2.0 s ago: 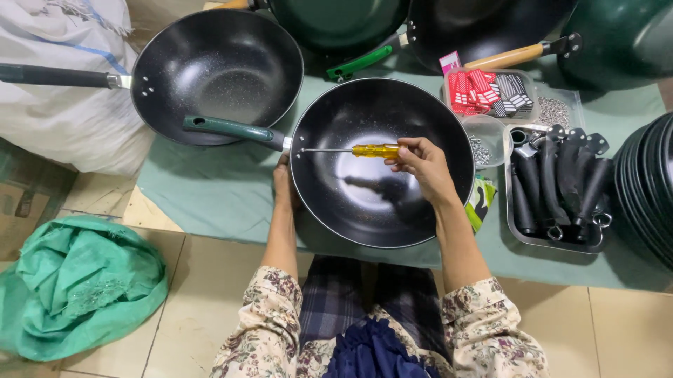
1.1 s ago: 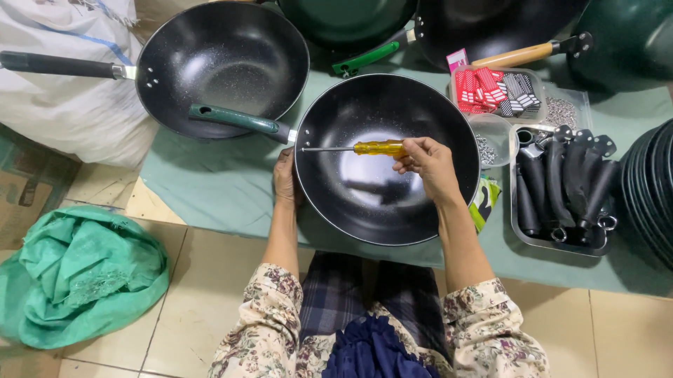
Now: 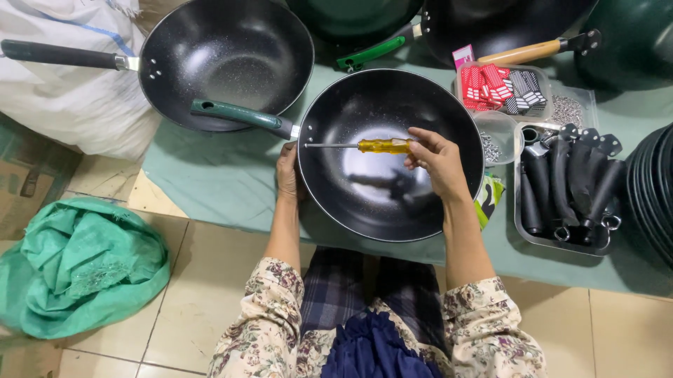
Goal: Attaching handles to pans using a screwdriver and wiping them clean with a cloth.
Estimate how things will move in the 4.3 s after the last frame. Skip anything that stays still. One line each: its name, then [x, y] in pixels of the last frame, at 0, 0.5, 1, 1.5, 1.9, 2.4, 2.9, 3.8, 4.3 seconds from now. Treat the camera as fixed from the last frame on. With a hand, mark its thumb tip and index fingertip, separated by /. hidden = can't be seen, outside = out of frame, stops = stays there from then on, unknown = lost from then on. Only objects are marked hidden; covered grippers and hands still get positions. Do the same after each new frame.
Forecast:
right hand: [409, 144]/[410, 132] [409, 147]/[412, 133] [401, 148]/[405, 139] [405, 137]/[400, 151] [406, 150]/[404, 131] [407, 139]/[402, 139] [407, 143]/[409, 128] stops

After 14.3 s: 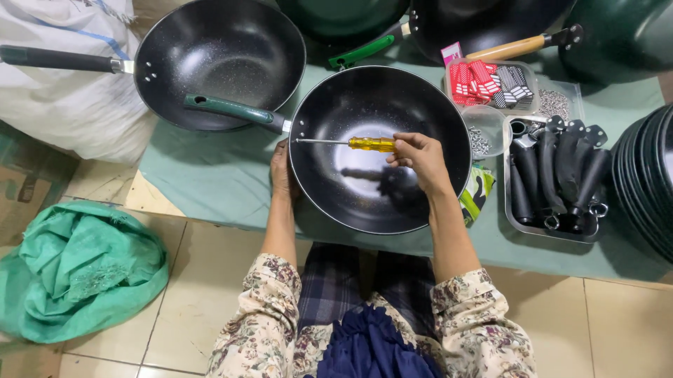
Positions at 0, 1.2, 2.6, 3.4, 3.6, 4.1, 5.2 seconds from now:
black wok with dark green handle: [380, 150] [380, 148] [380, 148] [380, 148] [380, 148] [383, 149] [400, 142]
yellow-handled screwdriver: [362, 144] [377, 155] [547, 219] [518, 200] [537, 196] stops
left hand: [288, 141]/[292, 143] [302, 157]/[299, 149] [507, 250]/[510, 229] [455, 247]/[461, 237] [435, 245]/[442, 237] [418, 229]/[413, 229] [375, 222]/[362, 203]
right hand: [395, 141]/[394, 137] [400, 141]/[398, 135] [500, 248]/[510, 239] [491, 221]/[492, 212] [484, 182]/[486, 175] [460, 158]/[459, 156] [443, 213]/[441, 210]

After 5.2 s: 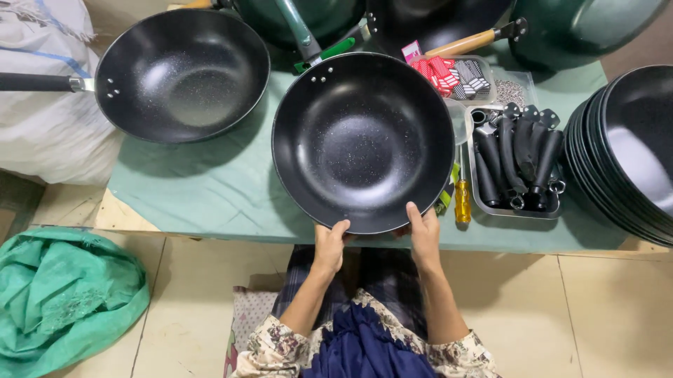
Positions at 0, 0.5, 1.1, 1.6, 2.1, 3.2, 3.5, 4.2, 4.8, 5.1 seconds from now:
black wok with dark green handle: [363, 143] [357, 163] [343, 160] [342, 152] [336, 140] [342, 123] [338, 122] [337, 123] [337, 134] [341, 130]
left hand: [348, 222]/[335, 205] [301, 224]/[294, 211] [314, 225]/[280, 206] [301, 206]/[283, 188] [265, 168]/[259, 159] [259, 147]/[259, 142] [259, 139]/[260, 136] [254, 139]/[258, 136] [248, 137]/[258, 141] [253, 157]/[250, 147]
right hand: [411, 207]/[410, 204] [437, 172]/[436, 181] [409, 205]/[403, 210] [410, 182]/[406, 198] [395, 184]/[399, 174] [371, 189]/[404, 178] [389, 198]/[397, 181] [499, 151]/[497, 134] [487, 201]/[492, 183] [470, 219]/[473, 192]

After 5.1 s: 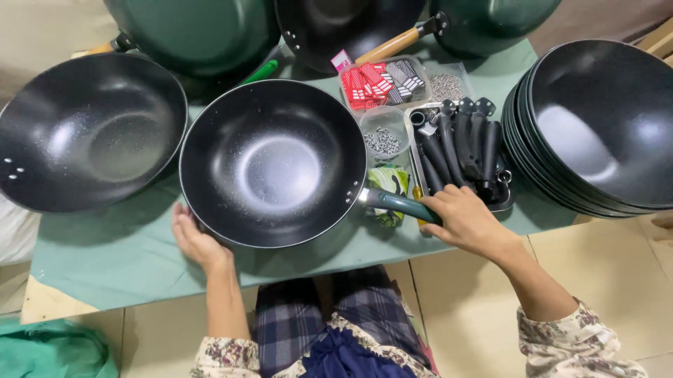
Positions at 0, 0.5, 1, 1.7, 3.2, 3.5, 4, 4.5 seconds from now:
red and white striped tag: hidden hidden [372, 80] [382, 82] [395, 136] [380, 201] [375, 255] [369, 280]
small thin metal tag chain: hidden hidden hidden [408, 76] [452, 107] [440, 195] [425, 237] [412, 266]
left hand: [181, 213]/[179, 201] [315, 139]/[320, 128] [370, 111]/[369, 101] [379, 69]/[376, 79] [393, 118]/[396, 127] [377, 184]/[382, 192] [371, 249]/[377, 247] [361, 272]/[365, 261]
right hand: [423, 230]/[421, 201] [397, 91]/[399, 87] [385, 89]/[393, 83] [411, 76]/[408, 80] [455, 104]/[451, 102] [450, 191]/[444, 191] [435, 234]/[429, 236] [418, 269]/[415, 266]

